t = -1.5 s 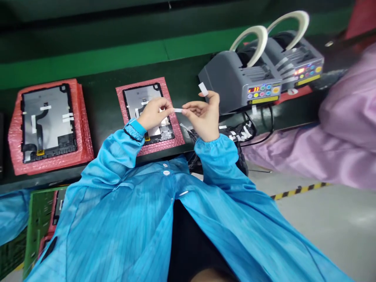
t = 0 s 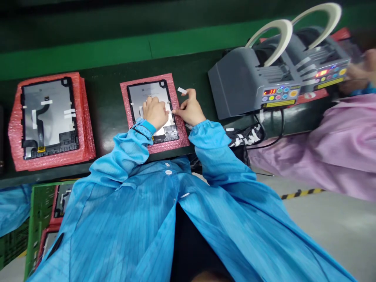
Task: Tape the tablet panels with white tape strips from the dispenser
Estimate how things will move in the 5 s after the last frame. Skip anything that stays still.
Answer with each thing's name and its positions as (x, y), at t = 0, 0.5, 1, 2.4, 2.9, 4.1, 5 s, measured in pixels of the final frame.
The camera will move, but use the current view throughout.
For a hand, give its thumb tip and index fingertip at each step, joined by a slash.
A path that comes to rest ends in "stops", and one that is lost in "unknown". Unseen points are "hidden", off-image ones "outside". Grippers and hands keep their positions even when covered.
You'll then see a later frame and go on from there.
tablet panel on pink bubble wrap: (154, 114) (154, 114) (154, 114) (154, 114) (152, 115) (36, 129) (38, 121)
stack of tablet panels in pink bubble wrap: (51, 121) (51, 121) (51, 121) (51, 121) (51, 121) (51, 121) (62, 121)
white tape strip: (182, 91) (174, 98) (171, 104) (169, 109) (170, 108) (170, 108) hidden
left hand: (168, 111)/(164, 113) (165, 98)/(162, 99) (164, 105)/(163, 107) (166, 110)/(162, 110) (131, 113)/(125, 114) (17, 126)/(15, 118) unknown
right hand: (170, 109)/(181, 98) (172, 109)/(177, 102) (172, 105)/(175, 105) (176, 117)/(170, 110) (174, 105)/(174, 106) (77, 114)/(75, 115) (56, 89)/(68, 91)

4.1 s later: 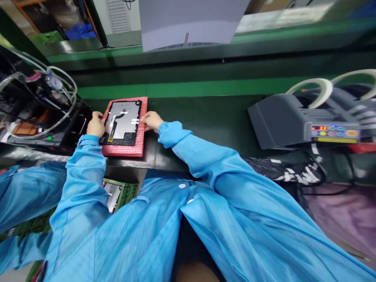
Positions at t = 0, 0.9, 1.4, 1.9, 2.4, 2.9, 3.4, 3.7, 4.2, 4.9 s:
tablet panel on pink bubble wrap: (124, 123) (122, 120) (138, 74) (127, 67) stops
stack of tablet panels in pink bubble wrap: (124, 130) (130, 124) (142, 82) (124, 75) stops
white tape strip: hidden hidden hidden hidden (324, 145) (324, 145) (318, 148) (347, 157) (238, 129) (233, 127)
right hand: (141, 122)/(142, 121) (130, 105)/(136, 107) (153, 74)/(154, 80) unknown

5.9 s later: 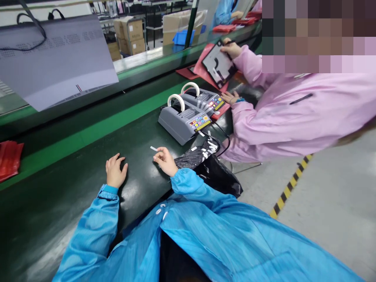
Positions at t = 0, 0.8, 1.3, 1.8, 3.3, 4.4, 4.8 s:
tablet panel on pink bubble wrap: (216, 65) (216, 65) (216, 65) (175, 69) (118, 175) (123, 167) (123, 167)
white tape strip: (154, 149) (185, 150) (221, 134) (253, 120) (133, 176) (119, 160) (119, 160)
left hand: (125, 163)/(125, 160) (130, 139)/(129, 137) (161, 99)/(164, 99) (152, 98)/(150, 92) (121, 220)/(123, 212) (123, 175)/(125, 163) (125, 175)/(124, 160)
right hand: (153, 157)/(157, 152) (182, 162)/(186, 152) (256, 137)/(265, 125) (244, 139)/(257, 124) (149, 183)/(134, 167) (123, 156)/(124, 159) (122, 159)/(125, 159)

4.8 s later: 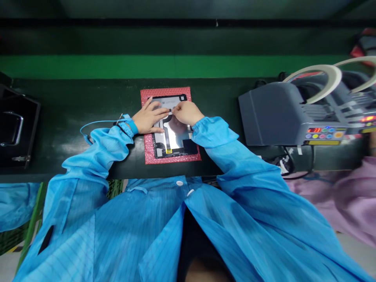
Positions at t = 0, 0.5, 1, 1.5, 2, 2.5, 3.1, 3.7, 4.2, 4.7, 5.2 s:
white tape strip: hidden hidden (327, 152) (346, 151) (324, 141) (233, 113) (206, 111) (202, 111) (197, 121) (192, 122) (187, 122)
white tape strip: hidden hidden hidden (308, 146) (262, 146) (203, 128) (190, 126) stops
left hand: (165, 133)/(170, 116) (170, 129)/(175, 111) (194, 148)/(194, 142) (192, 148)/(191, 143) (235, 144)/(223, 136) (200, 125)/(191, 129) (185, 124)/(181, 128) (185, 127)/(181, 129) (192, 117)/(185, 119) (184, 120)/(182, 123) (183, 120)/(180, 124)
right hand: (168, 113)/(173, 115) (255, 137)/(248, 150) (322, 151)/(314, 157) (317, 147)/(326, 153) (269, 146)/(294, 140) (208, 129)/(221, 113) (187, 124)/(197, 113) (186, 123)/(195, 113) (191, 125)/(194, 125) (192, 121)/(193, 123) (188, 121)/(188, 123)

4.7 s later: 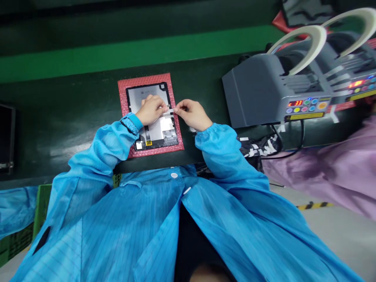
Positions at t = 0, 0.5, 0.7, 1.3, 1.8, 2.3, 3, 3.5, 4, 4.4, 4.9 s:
tablet panel on pink bubble wrap: (151, 115) (151, 115) (151, 115) (151, 115) (151, 115) (151, 115) (151, 115) (151, 115) (150, 116) (151, 115) (101, 121)
white tape strip: hidden hidden hidden hidden hidden hidden (290, 121) (308, 125) (357, 140) (322, 139) (335, 147)
left hand: (165, 109)/(163, 113) (165, 110)/(162, 114) (166, 111)/(162, 115) (156, 101)/(153, 101) (115, 75)/(115, 80) (113, 74)/(114, 79) (110, 71)/(109, 74) (108, 73)/(108, 77) (117, 95)/(114, 105) (125, 124)/(123, 125) (73, 130)/(71, 132)
right hand: (173, 110)/(174, 112) (172, 110)/(171, 112) (170, 110)/(172, 112) (180, 98)/(175, 101) (245, 17)/(241, 22) (182, 31)/(180, 32) (288, 123)/(277, 132) (301, 124)/(299, 130) (290, 138)/(332, 141) (260, 141)/(306, 141) (269, 147)/(319, 149)

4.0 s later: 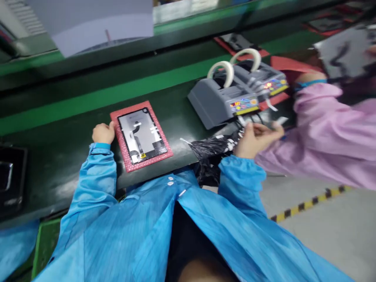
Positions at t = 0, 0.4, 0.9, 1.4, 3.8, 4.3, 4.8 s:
tablet panel on pink bubble wrap: (141, 135) (142, 134) (100, 148) (75, 157) stops
tablet panel on pink bubble wrap: (236, 42) (236, 42) (236, 42) (236, 42) (193, 53) (158, 114) (156, 138)
white tape strip: (280, 121) (260, 125) (265, 128) (201, 111) (321, 135) (248, 117) (157, 127)
left hand: (112, 124)/(110, 131) (121, 144)/(120, 146) (78, 157)/(77, 159) (95, 136)/(90, 138) (179, 58)/(179, 59) (144, 128)/(144, 127) (134, 139)/(129, 138)
right hand: (245, 129)/(269, 125) (226, 136)/(253, 129) (230, 138)/(258, 131) (188, 128)/(197, 117) (275, 138)/(303, 141) (224, 130)/(240, 122) (155, 125)/(160, 126)

